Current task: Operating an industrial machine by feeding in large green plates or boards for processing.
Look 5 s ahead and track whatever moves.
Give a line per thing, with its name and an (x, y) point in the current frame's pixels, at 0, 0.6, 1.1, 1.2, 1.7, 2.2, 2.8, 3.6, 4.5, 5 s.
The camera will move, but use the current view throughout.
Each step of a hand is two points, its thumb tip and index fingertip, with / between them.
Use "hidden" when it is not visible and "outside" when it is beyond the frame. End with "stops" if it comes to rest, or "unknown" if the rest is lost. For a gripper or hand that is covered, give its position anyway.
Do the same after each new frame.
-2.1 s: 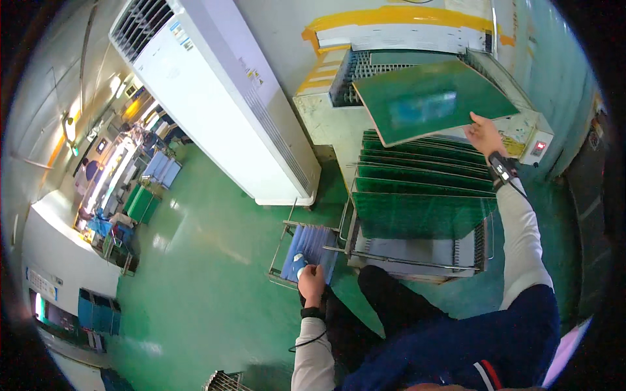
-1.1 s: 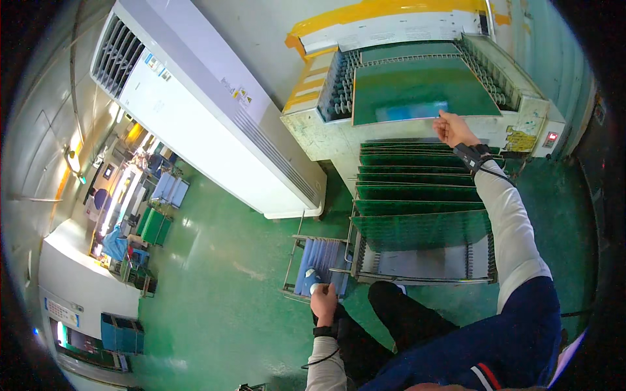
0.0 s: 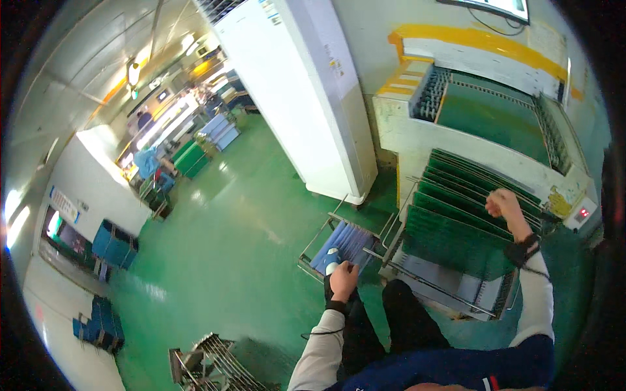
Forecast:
right hand: (492, 193)/(491, 201) (478, 232)/(480, 223) (475, 234)/(478, 222) (475, 233)/(479, 220) stops

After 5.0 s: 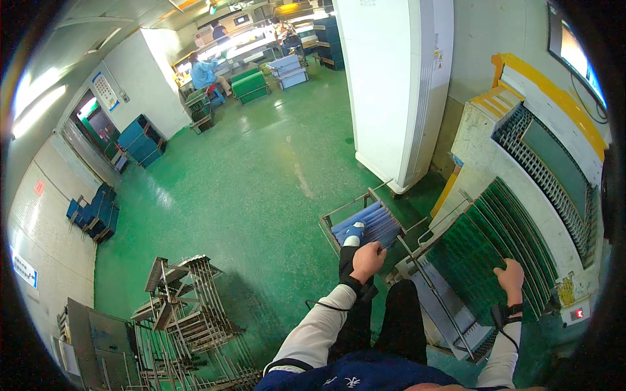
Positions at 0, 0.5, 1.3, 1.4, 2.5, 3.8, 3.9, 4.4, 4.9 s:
large green circuit board: (467, 267) (467, 267) (467, 267) (467, 267) (474, 268) (567, 207) (561, 215) (556, 209) (561, 203)
right hand: (497, 271)/(506, 261) (497, 271)/(507, 260) (497, 271)/(507, 260) (497, 272)/(507, 260) (495, 270)/(502, 266) (564, 249)/(562, 244) (556, 246)/(554, 244) (544, 237)/(537, 239) (549, 225)/(545, 229)

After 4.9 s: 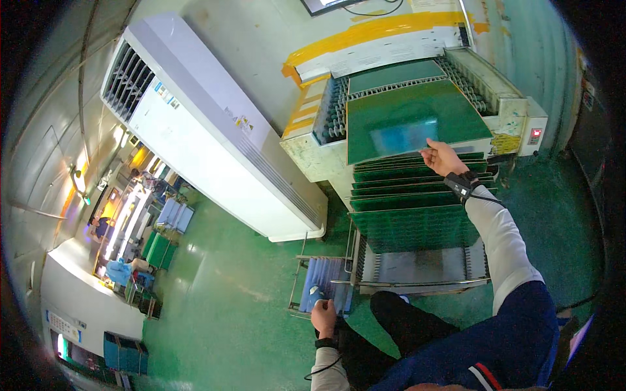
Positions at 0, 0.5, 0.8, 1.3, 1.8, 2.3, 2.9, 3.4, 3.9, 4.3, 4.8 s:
large green circuit board: (414, 119) (413, 114) (412, 111) (415, 106) (396, 111) stops
right hand: (429, 138)/(429, 145) (427, 131)/(427, 139) (426, 129)/(426, 137) (424, 128)/(423, 134) (415, 161)/(415, 170) (417, 217)/(420, 212) (419, 217)/(424, 211) stops

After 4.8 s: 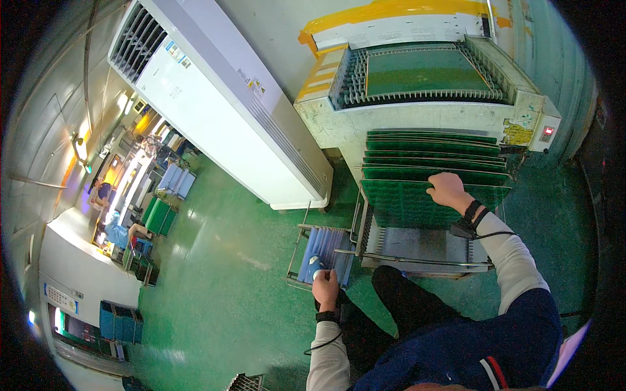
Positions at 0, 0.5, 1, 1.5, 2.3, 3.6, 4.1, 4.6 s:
large green circuit board: (430, 203) (430, 203) (430, 203) (430, 203) (430, 203) (429, 202) (438, 175) (431, 96)
right hand: (429, 192)/(436, 188) (429, 192)/(436, 188) (429, 191)/(436, 188) (429, 191)/(436, 187) (429, 190)/(436, 187) (430, 190)/(435, 185) (460, 147)/(465, 137) (487, 130)/(484, 128)

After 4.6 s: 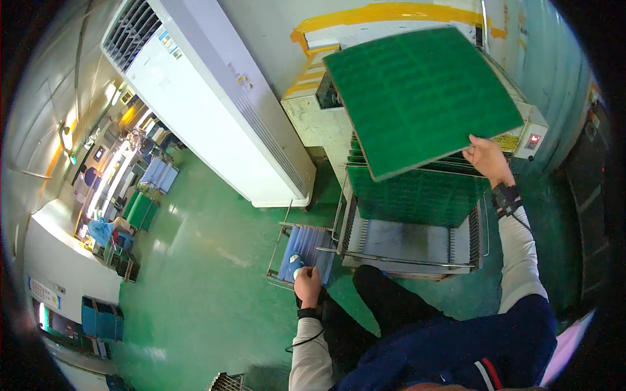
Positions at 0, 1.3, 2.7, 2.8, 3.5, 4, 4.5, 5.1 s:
large green circuit board: (421, 98) (424, 105) (423, 99) (423, 98) (423, 95) (427, 93) (443, 84) (443, 84)
left hand: (316, 268)/(312, 271) (317, 267)/(313, 271) (318, 267)/(314, 270) (317, 267)/(314, 270) (319, 267)/(314, 269) (320, 265)/(315, 268) (299, 278)/(302, 281) (297, 290)/(289, 293)
right hand: (474, 134)/(472, 132) (444, 132)/(441, 135) (440, 122)/(439, 125) (440, 121)/(439, 125) (438, 119)/(437, 122) (460, 120)/(452, 123) (517, 161)/(512, 161) (528, 176)/(523, 176)

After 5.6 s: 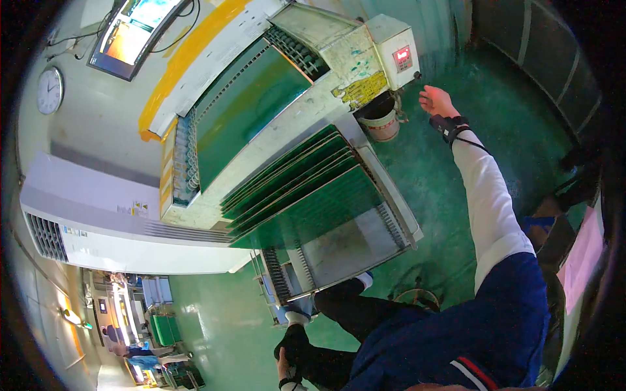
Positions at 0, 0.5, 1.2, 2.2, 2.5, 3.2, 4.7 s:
left hand: (280, 349)/(287, 349) (283, 358)/(290, 358) (297, 360)/(304, 360) (302, 347)/(308, 347) (302, 349)/(308, 349) (303, 341)/(308, 342) (296, 353)/(294, 353)
right hand: (425, 85)/(423, 87) (420, 79)/(427, 76) (417, 77)/(421, 76) (417, 77)/(420, 77) (417, 77)/(420, 77) (418, 77)/(421, 76) (410, 89)/(412, 89)

